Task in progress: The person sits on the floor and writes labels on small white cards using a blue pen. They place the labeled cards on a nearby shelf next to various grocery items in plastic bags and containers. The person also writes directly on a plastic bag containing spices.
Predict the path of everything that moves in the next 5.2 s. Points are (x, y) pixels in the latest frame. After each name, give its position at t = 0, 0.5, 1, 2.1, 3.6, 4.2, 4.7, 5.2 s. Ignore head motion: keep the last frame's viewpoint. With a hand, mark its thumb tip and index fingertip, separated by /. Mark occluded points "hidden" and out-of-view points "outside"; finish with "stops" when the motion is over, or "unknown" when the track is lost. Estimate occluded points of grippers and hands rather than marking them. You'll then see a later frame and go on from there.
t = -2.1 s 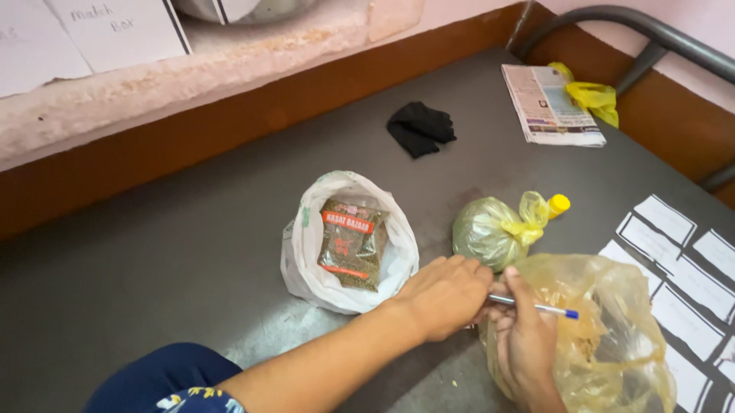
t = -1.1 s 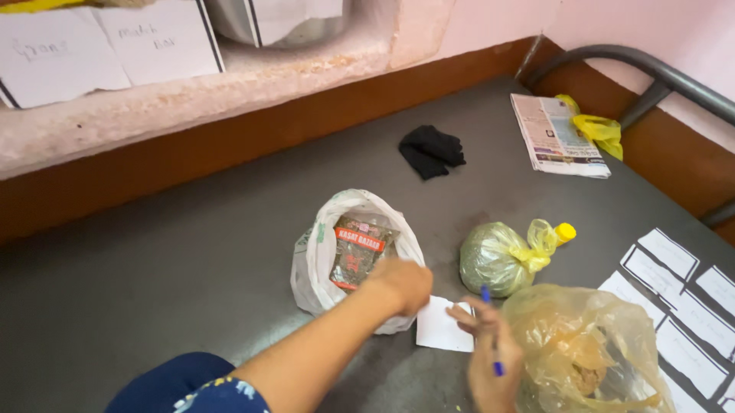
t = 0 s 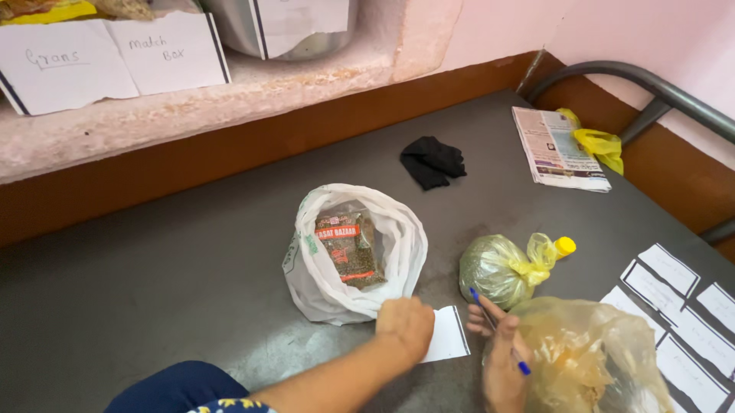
blue ballpoint pen: (501, 332) (468, 348) (473, 359) (466, 364) (453, 357) (456, 356) (455, 357) (458, 352)
left hand: (415, 323)/(416, 322) (413, 359)/(406, 310) (416, 364)/(400, 307) (414, 363)/(396, 306) (415, 359)/(398, 307) stops
right hand: (498, 319)/(484, 301) (449, 324)/(439, 315) (437, 330)/(431, 324) (431, 336)/(440, 332) (420, 334)/(426, 333) (425, 335)/(431, 332) (428, 333)/(434, 331) (429, 330)/(435, 330)

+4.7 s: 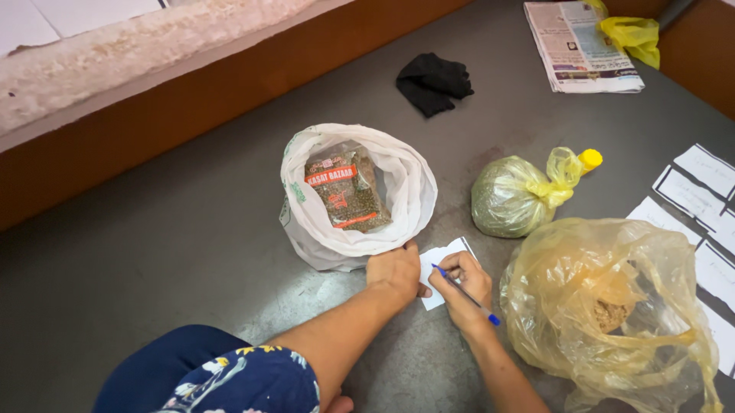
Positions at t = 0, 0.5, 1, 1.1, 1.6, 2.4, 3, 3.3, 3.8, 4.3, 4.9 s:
blue ballpoint pen: (466, 295) (469, 289) (473, 289) (475, 289) (482, 291) (485, 289) (484, 288) (485, 289) (488, 290) (470, 305) (477, 296)
right hand: (435, 273)/(442, 270) (437, 270)/(443, 269) (439, 269)/(446, 269) (439, 267)/(447, 268) (443, 271)/(450, 270) (450, 268)/(457, 267) (453, 263)/(460, 264) (454, 266)/(461, 267) (457, 267)/(465, 265) (436, 278)/(442, 273) (438, 278)/(444, 276)

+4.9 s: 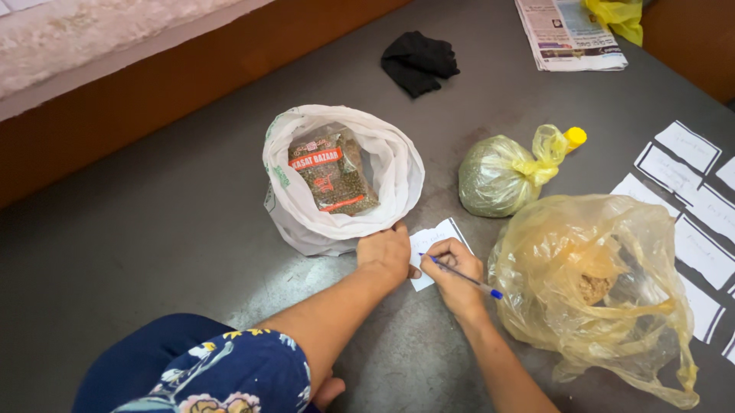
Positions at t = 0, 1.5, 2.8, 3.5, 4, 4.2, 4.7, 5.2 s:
blue ballpoint pen: (462, 275) (471, 274) (481, 274) stops
left hand: (417, 277)/(392, 222) (418, 279)/(394, 225) (418, 351)/(418, 294) (408, 348)/(389, 302) (401, 331)/(411, 271) stops
right hand: (424, 259)/(430, 256) (432, 259)/(437, 256) (440, 256)/(446, 253) (441, 251)/(449, 249) (447, 257)/(455, 255) (451, 254)/(460, 252) (451, 251)/(460, 250) (444, 258)/(452, 260)

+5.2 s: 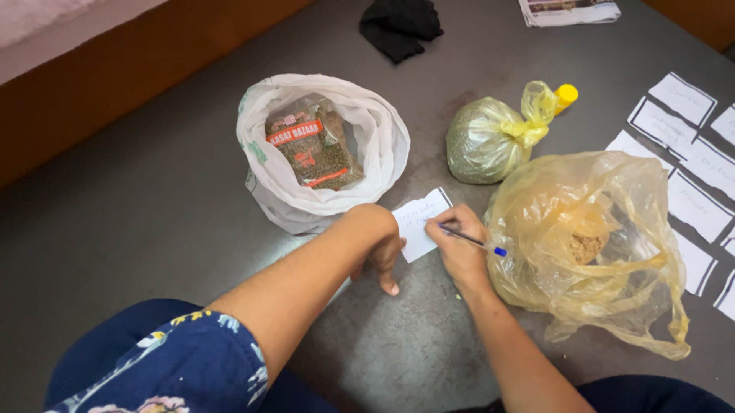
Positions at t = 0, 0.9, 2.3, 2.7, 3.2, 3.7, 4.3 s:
blue ballpoint pen: (469, 237) (588, 149) (457, 175) (454, 184) (463, 193) stops
blue pen cap: hidden (450, 84) (456, 218) (455, 225) (462, 232) stops
small white label card: (423, 225) (406, 247) (429, 230) (431, 232) (421, 232) outside (684, 232)
large yellow plastic bag of grain: (581, 236) (581, 236) (581, 236) (581, 236) (581, 236) (581, 236) (597, 239)
left hand: (392, 298)/(397, 240) (460, 100)/(448, 25) (411, 260)/(398, 203) (404, 248)/(395, 207) (417, 212)/(416, 197) (710, 127)/outside (684, 233)/(714, 184)
right hand: (431, 225)/(439, 227) (555, 105)/(507, 93) (440, 203)/(459, 192) (441, 207)/(453, 190) (444, 207)/(459, 190) outside (701, 242)/(715, 235)

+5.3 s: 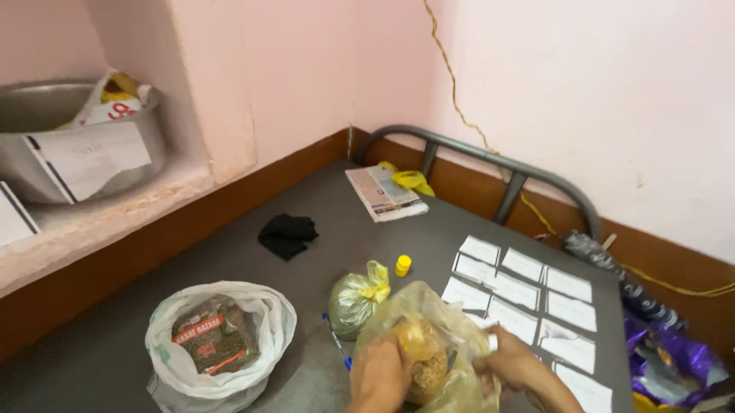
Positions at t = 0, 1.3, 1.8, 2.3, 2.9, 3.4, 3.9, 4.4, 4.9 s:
large yellow plastic bag of grain: (420, 356) (397, 380) (283, 369) (290, 382) (324, 333) (270, 234) (327, 272) (325, 292) (354, 345)
left hand: (404, 357)/(397, 345) (452, 369)/(383, 244) (337, 297)/(320, 283) (335, 319)/(327, 302) (315, 256)/(333, 239) (318, 163)/(302, 147) (309, 191)/(339, 175) (355, 232)/(387, 222) (360, 235)/(352, 212)
right hand: (483, 368)/(486, 337) (218, 121)/(276, 2) (159, 178)/(181, 146) (297, 155)/(295, 189) (419, 222)/(434, 196) (314, 257)/(313, 236) (382, 221)/(374, 214) (415, 187)/(397, 188) (396, 198)/(379, 197)

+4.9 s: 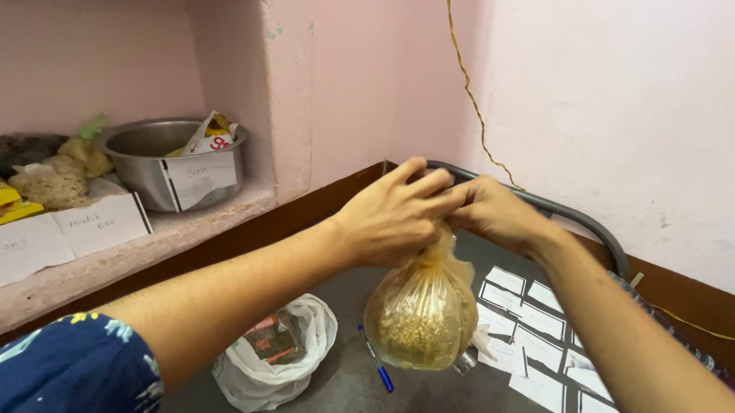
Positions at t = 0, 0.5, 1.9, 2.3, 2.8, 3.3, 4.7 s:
large yellow plastic bag of grain: (420, 312) (387, 368) (370, 375) (367, 381) (361, 372) (352, 352) (352, 352)
small silver foil packet: (465, 360) (465, 360) (465, 360) (465, 360) (465, 360) (448, 346) (401, 216)
left hand: (423, 243)/(417, 228) (392, 322)/(373, 315) (365, 354)/(360, 346) (365, 346)/(359, 341) (358, 317)/(354, 324) (412, 301)/(412, 294) (390, 236)/(387, 221)
right hand: (443, 221)/(430, 220) (387, 316)/(378, 293) (376, 354)/(375, 344) (371, 361)/(369, 340) (365, 352)/(364, 339) (452, 349)/(465, 339) (408, 229)/(401, 221)

